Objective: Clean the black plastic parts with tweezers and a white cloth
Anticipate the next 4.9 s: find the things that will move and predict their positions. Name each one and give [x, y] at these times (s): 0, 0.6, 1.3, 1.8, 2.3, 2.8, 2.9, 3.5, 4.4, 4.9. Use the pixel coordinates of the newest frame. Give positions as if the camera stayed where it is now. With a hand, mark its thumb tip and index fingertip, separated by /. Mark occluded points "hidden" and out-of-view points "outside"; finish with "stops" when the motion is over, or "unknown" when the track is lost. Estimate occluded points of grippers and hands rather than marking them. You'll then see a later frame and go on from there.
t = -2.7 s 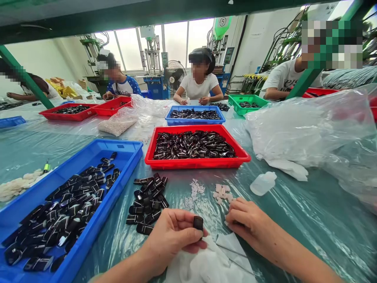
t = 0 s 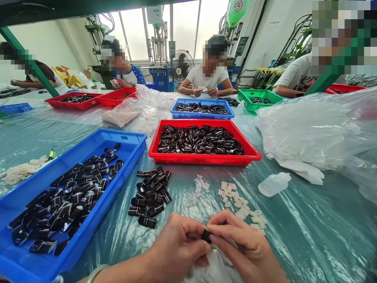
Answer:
black plastic part: [207, 236] [204, 229] [208, 236] [211, 239] [212, 242] [212, 241] [212, 241] [209, 237] [208, 240] [174, 189]
left hand: [210, 247]/[208, 257] [200, 204]/[212, 229] [215, 243]/[216, 244] [218, 250]/[219, 251] [220, 253]/[221, 256] [221, 251]/[223, 254] [220, 251]/[224, 255] [213, 249]/[214, 259] [206, 253]/[209, 258] [178, 196]/[182, 195]
right hand: [212, 235]/[201, 237] [212, 213]/[197, 201] [213, 212]/[212, 218] [215, 224]/[215, 229] [221, 230]/[220, 238] [224, 235]/[221, 238] [223, 235]/[220, 239] [222, 238]/[215, 238] unknown

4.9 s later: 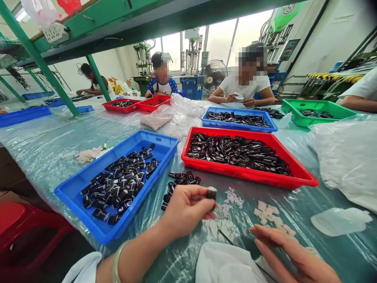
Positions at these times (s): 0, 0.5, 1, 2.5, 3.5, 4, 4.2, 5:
black plastic part: [211, 194] [168, 167] hidden hidden hidden hidden hidden hidden
black plastic part: [179, 220] [179, 220] [179, 220] [252, 255] [244, 246] [242, 241] [245, 246] [260, 269]
small translucent squeeze bottle: [340, 222] [340, 222] [340, 222] [340, 222] [340, 222] [340, 219] [341, 218] [298, 254]
left hand: [217, 201]/[219, 202] [171, 173]/[170, 168] [161, 199]/[166, 191] [265, 244]/[261, 245] [257, 236]/[249, 238] [247, 223]/[243, 233] [259, 245]/[248, 240] outside/[276, 282]

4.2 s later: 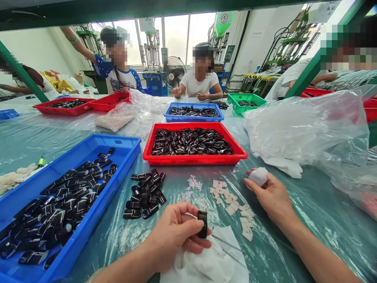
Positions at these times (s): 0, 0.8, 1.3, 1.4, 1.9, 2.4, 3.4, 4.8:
black plastic part: [202, 224] [213, 238] [214, 241] [214, 242] [214, 242] [214, 242] [214, 245] [216, 248]
small translucent squeeze bottle: [258, 178] [230, 217] [228, 222] [228, 222] [228, 224] [229, 225] [230, 227] [229, 228]
left hand: [207, 221]/[202, 219] [216, 253]/[219, 246] [218, 255]/[222, 250] [218, 255]/[223, 250] [219, 256]/[222, 249] [218, 256]/[221, 249] [219, 260]/[222, 252] [220, 262]/[224, 256]
right hand: [245, 176]/[249, 171] [242, 207]/[219, 201] [239, 213]/[217, 206] [238, 214]/[217, 207] [236, 215]/[217, 208] [239, 214]/[218, 210] [238, 221]/[219, 214] [238, 216]/[218, 212]

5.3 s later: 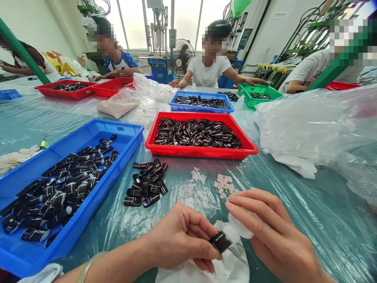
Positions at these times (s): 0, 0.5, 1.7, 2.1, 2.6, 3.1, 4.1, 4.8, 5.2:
black plastic part: [220, 242] [218, 240] [205, 212] [208, 219] [211, 223] [209, 220] [211, 226] [209, 224] [208, 225]
small translucent squeeze bottle: [240, 226] [244, 214] [268, 180] stops
small white square pad: hidden hidden hidden hidden hidden [223, 197] [214, 218] [212, 217] [212, 220]
left hand: [225, 259]/[227, 250] [223, 258]/[223, 246] [213, 226]/[212, 213] [216, 232]/[218, 222] [218, 239]/[221, 225] [219, 232]/[217, 226] [224, 238]/[223, 235] [210, 234]/[208, 244] [209, 236]/[211, 246]
right hand: [249, 214]/[228, 211] [251, 205]/[234, 195] [242, 198]/[241, 204] [235, 203]/[233, 213] [229, 205]/[229, 216] [229, 205]/[220, 203] [219, 226]/[211, 220] [217, 221]/[211, 225] [217, 229]/[208, 223]

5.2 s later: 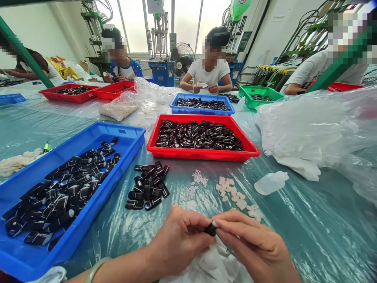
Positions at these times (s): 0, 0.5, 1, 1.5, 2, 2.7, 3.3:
black plastic part: [211, 229] [210, 228] [204, 212] [202, 213] [204, 215] [209, 221] [207, 220]
left hand: [212, 241]/[214, 251] [210, 238]/[217, 248] [214, 221]/[214, 220] [193, 186]/[211, 213] [209, 212]/[214, 222] [216, 231]/[222, 226] [213, 229]/[220, 236]
right hand: [220, 233]/[210, 227] [217, 230]/[208, 229] [220, 214]/[209, 203] [204, 189]/[197, 195] [206, 190]/[207, 199] [216, 216]/[211, 216] [214, 220]/[207, 215]

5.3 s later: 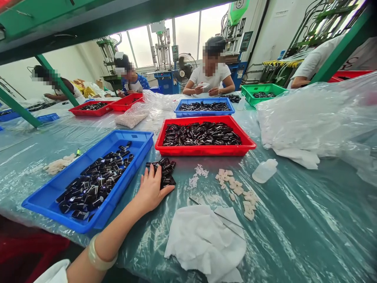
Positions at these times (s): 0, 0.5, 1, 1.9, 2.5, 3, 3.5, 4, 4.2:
black plastic part: hidden hidden [189, 182] [205, 195] [202, 192] [210, 201] [215, 208] stops
small translucent squeeze bottle: [265, 171] [265, 171] [265, 171] [265, 171] [265, 171] [257, 170] [233, 191] [231, 194] [230, 195]
left hand: [172, 184]/[160, 166] [171, 184]/[175, 178] [193, 172]/[193, 180] [212, 187]/[211, 202] [205, 181]/[211, 199] [217, 205]/[219, 213] [218, 212]/[220, 224] [218, 212]/[219, 226] [218, 213]/[219, 227]

